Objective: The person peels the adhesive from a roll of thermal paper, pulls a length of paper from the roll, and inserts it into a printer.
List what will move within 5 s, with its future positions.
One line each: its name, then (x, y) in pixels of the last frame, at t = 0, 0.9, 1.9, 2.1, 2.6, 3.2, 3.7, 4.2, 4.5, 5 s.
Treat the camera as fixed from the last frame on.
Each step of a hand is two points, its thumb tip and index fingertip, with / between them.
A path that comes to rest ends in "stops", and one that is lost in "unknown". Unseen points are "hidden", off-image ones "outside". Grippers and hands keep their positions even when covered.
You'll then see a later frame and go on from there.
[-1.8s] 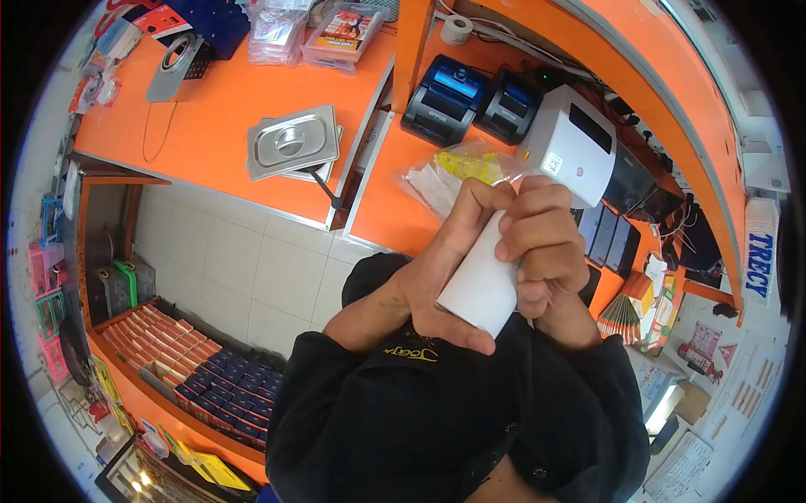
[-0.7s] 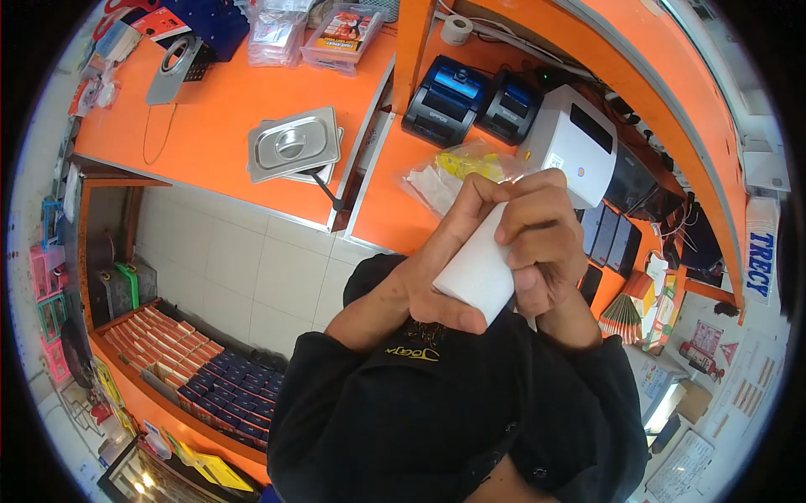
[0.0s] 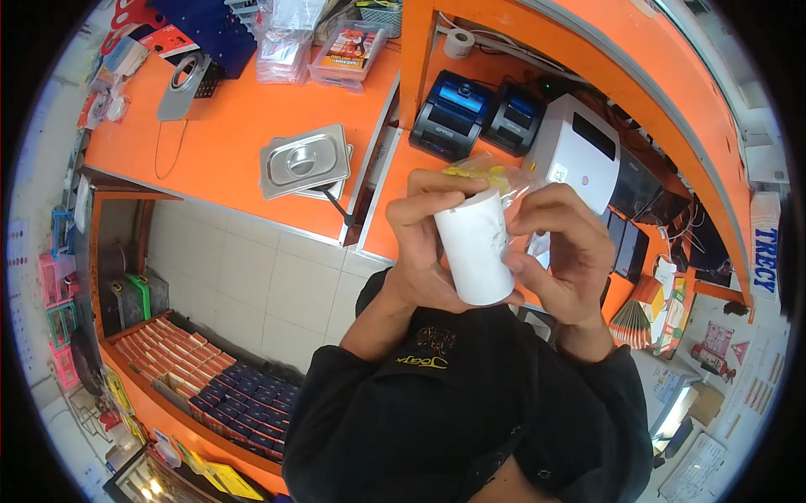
left hand: (524, 303)/(458, 196) (526, 285)/(475, 218) (411, 237)/(497, 209) (408, 218)/(503, 223) (438, 213)/(503, 223) (436, 199)/(500, 218) (462, 210)/(495, 234) (456, 204)/(487, 226) (455, 202)/(488, 231) (438, 205)/(489, 224)
right hand: (510, 260)/(520, 222) (527, 225)/(534, 218) (498, 238)/(491, 222) (497, 239)/(493, 218) (492, 255)/(480, 228) (488, 236)/(483, 218) (497, 251)/(486, 228) (489, 235)/(482, 224) (484, 221)/(482, 210) (476, 237)/(473, 221)

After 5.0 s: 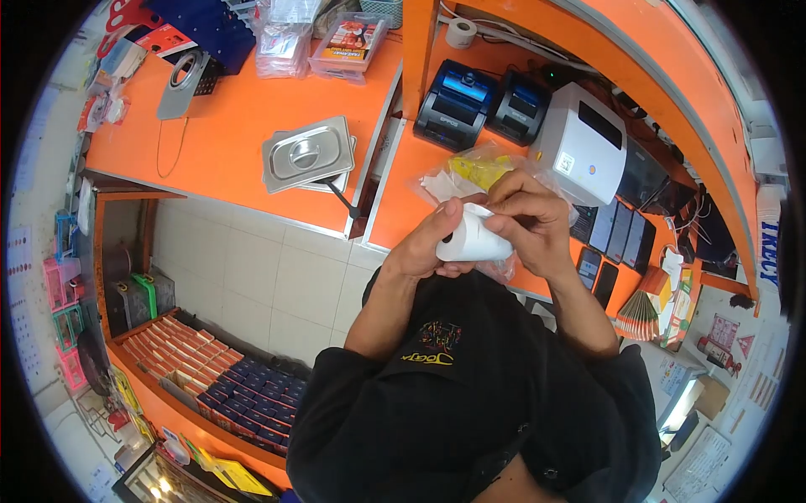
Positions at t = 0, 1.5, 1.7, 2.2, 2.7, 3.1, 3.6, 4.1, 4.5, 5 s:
white thermal paper roll: (474, 235) (451, 201) (451, 200) (462, 205) (481, 206) (483, 222) (470, 223) (470, 216) (475, 222) (484, 228)
left hand: (444, 195)/(496, 213) (454, 191)/(475, 168) (462, 190)/(463, 168) (458, 211)/(473, 184) (474, 218)/(478, 178) (502, 268)/(483, 166) (501, 269)/(472, 173) (506, 260)/(469, 161) (508, 262)/(482, 167) (514, 263)/(495, 174)
right hand: (484, 227)/(481, 211) (547, 157)/(534, 156) (489, 247)/(510, 153) (493, 193)/(484, 173) (497, 211)/(502, 174) (516, 227)/(505, 196) (500, 234)/(485, 219) (502, 228)/(496, 208) (501, 230)/(498, 211) (507, 237)/(512, 228)

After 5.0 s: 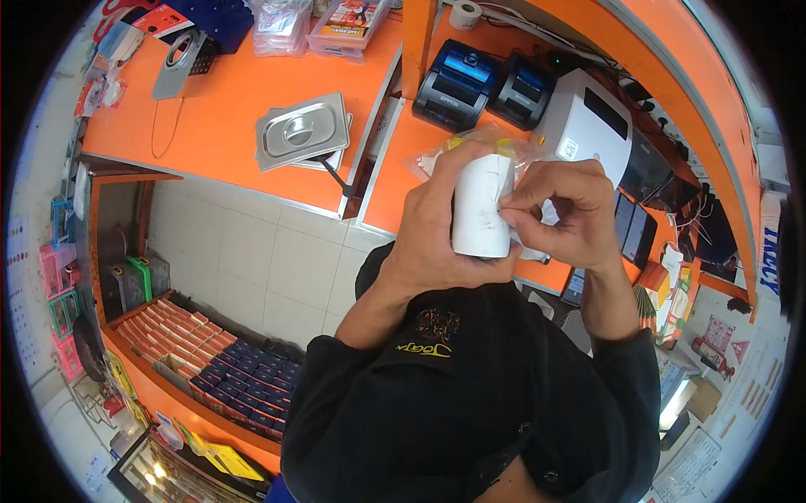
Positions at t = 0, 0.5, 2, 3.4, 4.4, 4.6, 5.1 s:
white thermal paper roll: (482, 207) (483, 213) (457, 172) (446, 152) (407, 131) (355, 134) (454, 158)
left hand: (514, 246)/(496, 149) (513, 259)/(492, 158) (448, 174)/(468, 136) (456, 175)/(434, 111) (401, 140)/(377, 116) (341, 143)/(363, 119) (394, 156)/(470, 144)
right hand: (507, 218)/(513, 209) (513, 207)/(514, 196) (505, 175)/(500, 166) (468, 195)/(481, 143) (567, 200)/(553, 214) (656, 197)/(633, 212) (488, 175)/(489, 149)

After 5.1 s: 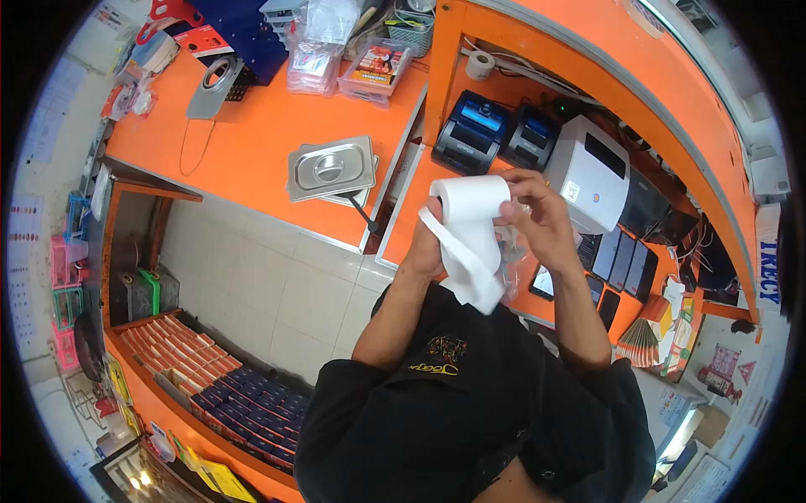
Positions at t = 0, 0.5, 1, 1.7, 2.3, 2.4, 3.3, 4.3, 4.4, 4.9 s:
white thermal paper roll: (471, 199) (532, 157) (497, 174) (462, 142) (482, 116) (483, 113) hidden hidden hidden hidden
long torn length of white paper: hidden hidden hidden hidden hidden hidden hidden (450, 179) (416, 181) (498, 240)
left hand: (423, 194)/(485, 186) (438, 215)/(465, 202) (499, 195)/(481, 161) (459, 139)/(459, 144) (479, 118)/(470, 132) (482, 117)/(473, 127) (460, 143)/(454, 151) (441, 177)/(451, 192) (407, 168)/(424, 180) (473, 225)/(473, 214)
right hand: (500, 213)/(501, 191) (540, 177)/(545, 146) (497, 193)/(513, 168) (478, 134)/(485, 108) (474, 114)/(482, 85) (477, 112)/(486, 82) (470, 139)/(484, 105) (496, 112)/(506, 101) (476, 180)/(468, 161) (520, 222)/(497, 209)

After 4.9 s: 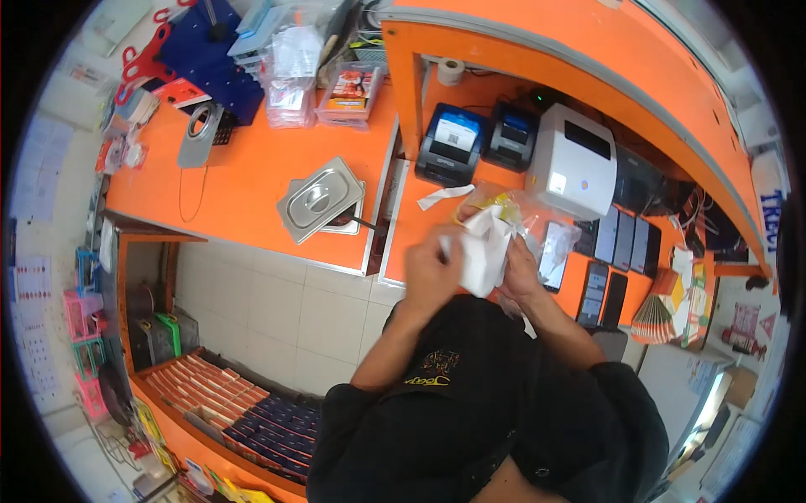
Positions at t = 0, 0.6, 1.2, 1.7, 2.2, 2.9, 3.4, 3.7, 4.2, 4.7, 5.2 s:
clear plastic bag of paper scraps: (500, 219) (500, 219) (512, 246) (515, 250) (506, 249) (515, 247) stops
long torn length of white paper: (485, 249) (629, 300) (551, 300) (498, 230) (506, 246) stops
printed receipt slip: (455, 133) (455, 133) (455, 133) (455, 133) (455, 133) (456, 127) (458, 136) (460, 132) (475, 119) (492, 125) (462, 127)
left hand: (458, 238)/(457, 227) (543, 325)/(550, 293) (507, 278)/(507, 254) (513, 298)/(518, 278) (473, 246)/(472, 235) (455, 199)/(448, 173) (450, 129)/(435, 91) (459, 144)/(436, 106) (466, 123)/(449, 94) (484, 108)/(486, 101) (464, 93)/(457, 82)
right hand: (504, 228)/(480, 218) (653, 286)/(635, 294) (557, 283)/(554, 281) (497, 228)/(500, 214) (546, 291)/(539, 274) (448, 124)/(468, 102) (492, 105)/(500, 87) (496, 106)/(509, 86) (502, 93)/(508, 83) (494, 100)/(490, 83) (480, 83)/(480, 69)

